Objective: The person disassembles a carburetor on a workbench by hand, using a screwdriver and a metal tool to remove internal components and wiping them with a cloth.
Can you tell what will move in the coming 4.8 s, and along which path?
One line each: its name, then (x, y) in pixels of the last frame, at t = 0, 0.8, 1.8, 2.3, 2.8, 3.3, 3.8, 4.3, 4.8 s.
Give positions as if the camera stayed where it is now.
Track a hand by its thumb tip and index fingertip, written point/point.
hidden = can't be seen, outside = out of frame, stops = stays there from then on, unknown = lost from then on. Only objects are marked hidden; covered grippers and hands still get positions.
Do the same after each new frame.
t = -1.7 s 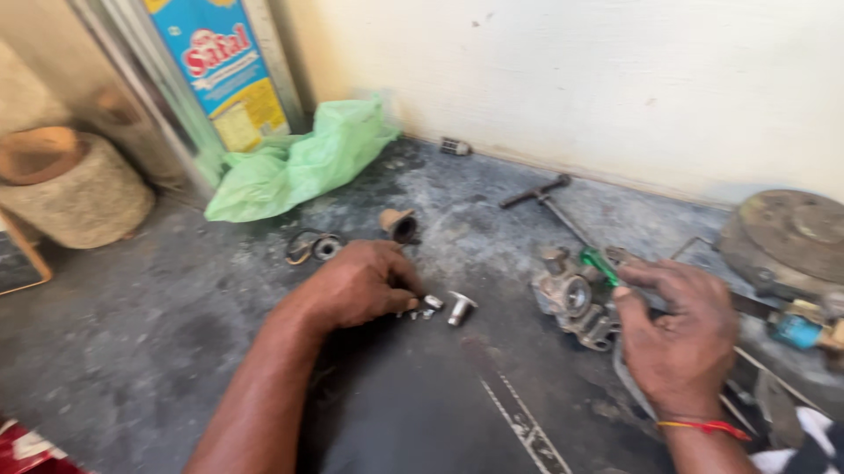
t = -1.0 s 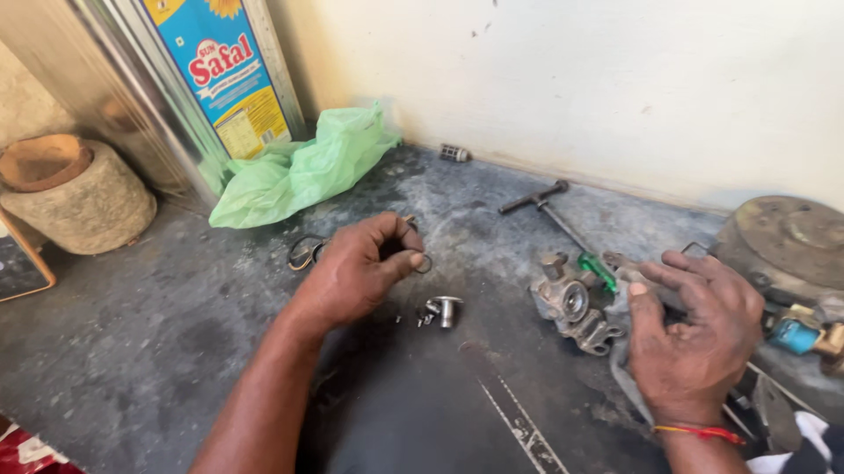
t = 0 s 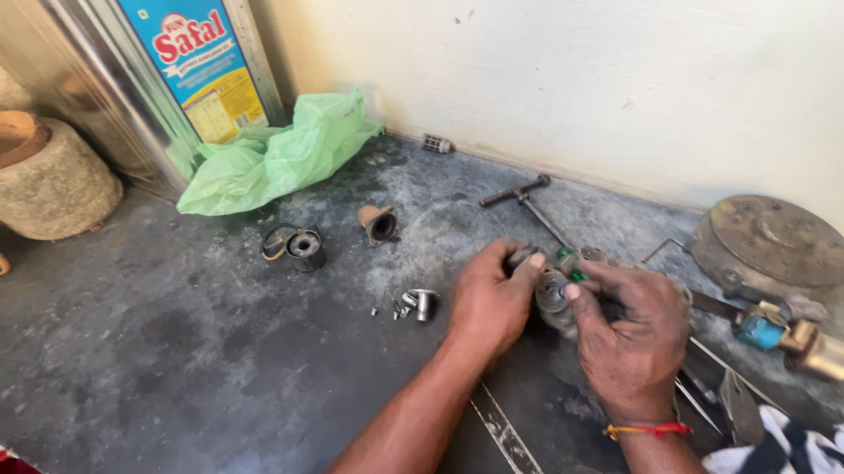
metal carburetor valve body: (554, 292) (547, 290) (552, 294) (541, 304) (536, 302) (521, 317) (517, 305) (526, 314) (535, 307)
grey rag: hidden hidden (572, 364) (654, 366) (644, 289) (647, 285) (619, 349) stops
left hand: (539, 259)/(524, 266) (518, 261)/(530, 260) (540, 290)/(524, 261) (530, 298)/(516, 261) (519, 294)/(502, 230) (489, 284)/(500, 224) (495, 269)/(503, 234) (506, 268)/(506, 240) (509, 265)/(509, 253)
right hand: (573, 291)/(584, 274) (571, 294)/(560, 271) (564, 293)/(587, 250) (557, 298)/(577, 260) (578, 287)/(577, 266) (590, 283)/(583, 259) (512, 326)/(533, 278) (539, 304)/(548, 282) (568, 287)/(563, 274)

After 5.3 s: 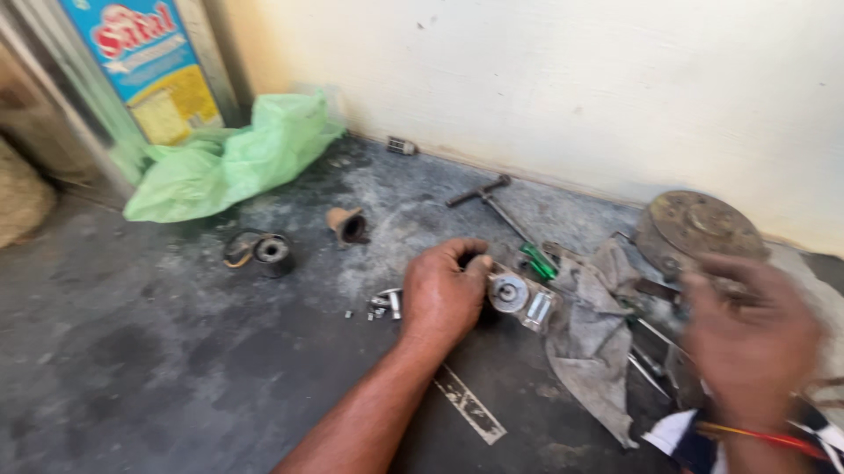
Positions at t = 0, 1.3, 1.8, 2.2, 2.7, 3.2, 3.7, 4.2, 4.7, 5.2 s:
red-handled pliers: (692, 382) (692, 382) (692, 382) (672, 417) (645, 463) (619, 460) (531, 372) (532, 352) (548, 356) (560, 349)
navy and white striped cloth: (699, 441) (699, 441) (752, 442) (756, 456) (753, 441) stops
left hand: (489, 257)/(482, 245) (495, 260)/(490, 252) (493, 259)/(486, 254) (492, 256)/(486, 254) (493, 255)/(487, 250) (491, 256)/(485, 254) (491, 258)/(485, 255) (494, 260)/(485, 253) (477, 247)/(474, 246) (492, 256)/(493, 259)
right hand: (696, 283)/(702, 268) (715, 311)/(767, 304) outside/(621, 457) (610, 442)/(595, 425) (619, 437)/(587, 419) (621, 438)/(573, 414) (573, 427)/(585, 368) (562, 403)/(568, 370) (563, 398)/(573, 365) (569, 388)/(587, 350)

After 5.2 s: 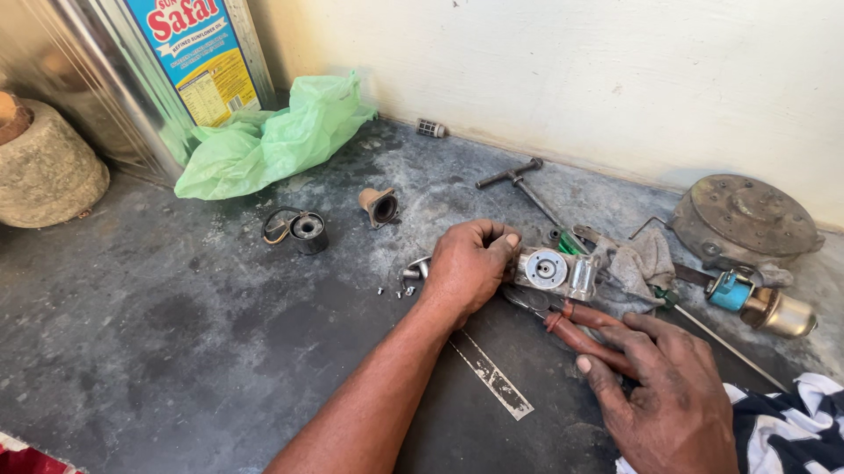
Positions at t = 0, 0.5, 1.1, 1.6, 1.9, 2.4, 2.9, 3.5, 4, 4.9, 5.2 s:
silver flanged tube: (421, 266) (421, 266) (421, 266) (421, 266) (432, 268) (452, 271) (496, 309) (470, 314) (503, 346) (473, 327) (478, 322)
small metal plunger: (410, 274) (410, 274) (410, 274) (410, 274) (410, 274) (410, 274) (410, 274) (410, 274) (410, 274) (435, 250) (439, 258)
left hand: (515, 237)/(515, 240) (521, 239)/(507, 235) (478, 200)/(475, 175) (393, 191)/(400, 173) (433, 267)/(426, 251) (456, 253)/(442, 270) (457, 218)/(477, 235) (484, 294)/(478, 296) (414, 231)/(402, 238) (431, 255)/(438, 245) (436, 268)/(448, 241)
right hand: (588, 368)/(608, 332) (588, 362)/(611, 327) (607, 355)/(626, 326) (595, 377)/(602, 344) (467, 339)/(472, 321) (476, 310)/(505, 271) (529, 312)/(490, 287) (505, 319)/(482, 297) (538, 312)/(520, 348) (504, 319)/(480, 299) (509, 320)/(498, 291)

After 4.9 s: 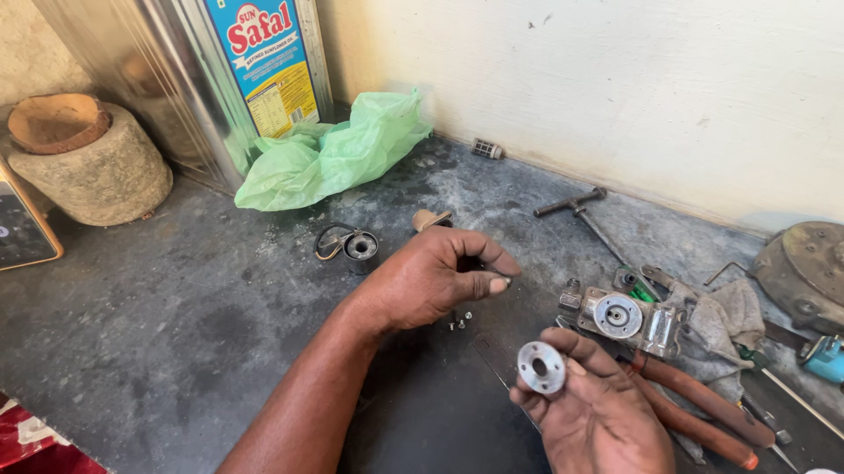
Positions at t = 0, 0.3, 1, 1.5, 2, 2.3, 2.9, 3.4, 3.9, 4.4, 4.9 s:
silver flanged tube: (541, 367) (547, 364) (532, 374) (544, 378) (534, 379) (532, 379) (526, 377) (469, 411) stops
small metal plunger: (505, 280) (511, 290) (521, 297) (526, 301) (530, 320) (519, 313) (490, 268) (472, 239) (465, 236) (470, 246) (495, 290)
left hand: (504, 287)/(510, 275) (510, 302)/(523, 273) (508, 304)/(524, 284) (513, 290)/(534, 284) (519, 311)/(537, 300) (516, 297)/(529, 291) (503, 294)/(513, 283) (466, 242)/(479, 230) (458, 244)/(477, 221) (464, 253)/(482, 231) (486, 300)/(512, 261)
right hand: (578, 363)/(549, 336) (584, 365)/(571, 330) (548, 376)/(546, 343) (561, 370)/(556, 330) (553, 372)/(553, 330) (549, 374)/(547, 333) (537, 376)/(535, 344) (489, 402)/(492, 377) (451, 323)/(451, 313) (442, 326)/(441, 308) (555, 315)/(557, 300)

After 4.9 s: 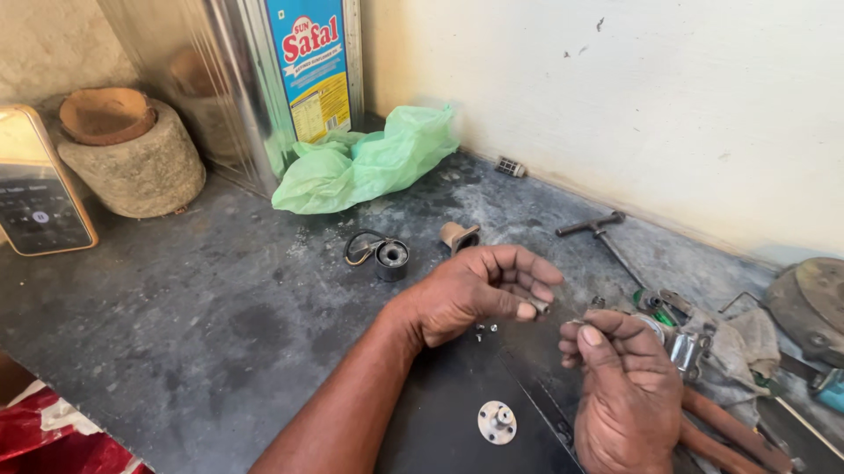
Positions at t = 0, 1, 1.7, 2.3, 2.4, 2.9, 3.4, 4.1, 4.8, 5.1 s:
silver flanged tube: (497, 421) (497, 421) (497, 421) (497, 421) (497, 421) (497, 421) (497, 421) (497, 421) (558, 338) (572, 320)
small metal plunger: (538, 305) (552, 315) (553, 315) (556, 310) (553, 311) (552, 308) (550, 305) (539, 294) (530, 278) (546, 297)
left hand: (528, 314)/(553, 278) (542, 321)/(563, 286) (544, 320)/(562, 285) (544, 313)/(562, 281) (542, 313)/(562, 282) (541, 307)/(558, 277) (539, 303)/(556, 274) (527, 291)/(541, 263) (517, 278)/(529, 250) (534, 300)/(547, 264)
right hand: (590, 332)/(592, 318) (581, 333)/(582, 317) (573, 334)/(576, 317) (568, 338)/(577, 314) (562, 341)/(567, 315) (558, 340)/(565, 311) (556, 339)/(564, 308) (555, 345)/(555, 322) (588, 349)/(583, 320) (601, 336)/(600, 311)

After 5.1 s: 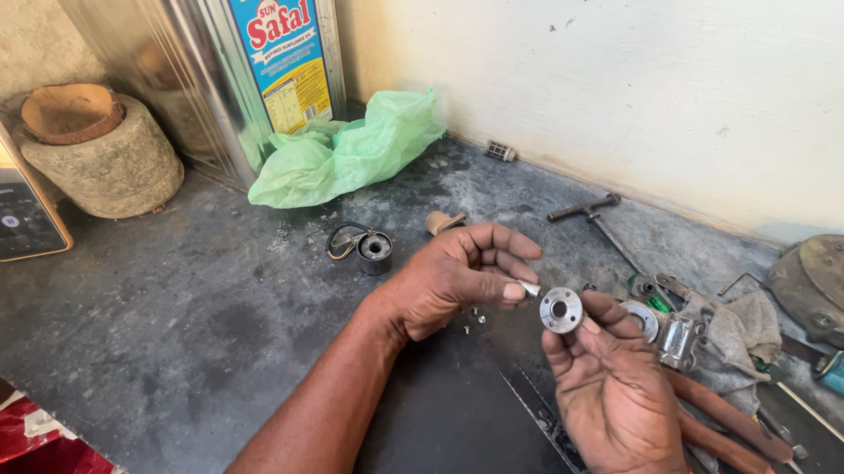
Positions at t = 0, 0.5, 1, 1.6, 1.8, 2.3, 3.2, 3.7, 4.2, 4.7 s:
silver flanged tube: (561, 311) (555, 310) (553, 307) (551, 321) (545, 321) (545, 319) (554, 314) (574, 299) (558, 295) (588, 305)
small metal plunger: (530, 288) (540, 302) (544, 306) (549, 321) (544, 322) (544, 319) (551, 311) hidden hidden hidden
left hand: (516, 292)/(531, 253) (525, 309)/(542, 267) (533, 314)/(550, 271) (535, 309)/(557, 287) (542, 317)/(560, 296) (540, 307)/(555, 298) (552, 313)/(553, 292) (568, 325)/(577, 286) (554, 280)/(552, 290) (564, 291)/(578, 294)
right hand: (590, 326)/(589, 301) (584, 323)/(585, 303) (580, 322)/(579, 302) (574, 332)/(561, 303) (571, 331)/(557, 302) (572, 331)/(557, 302) (575, 329)/(567, 303) (586, 324)/(577, 302) (551, 330)/(574, 304) (586, 318)/(607, 298)

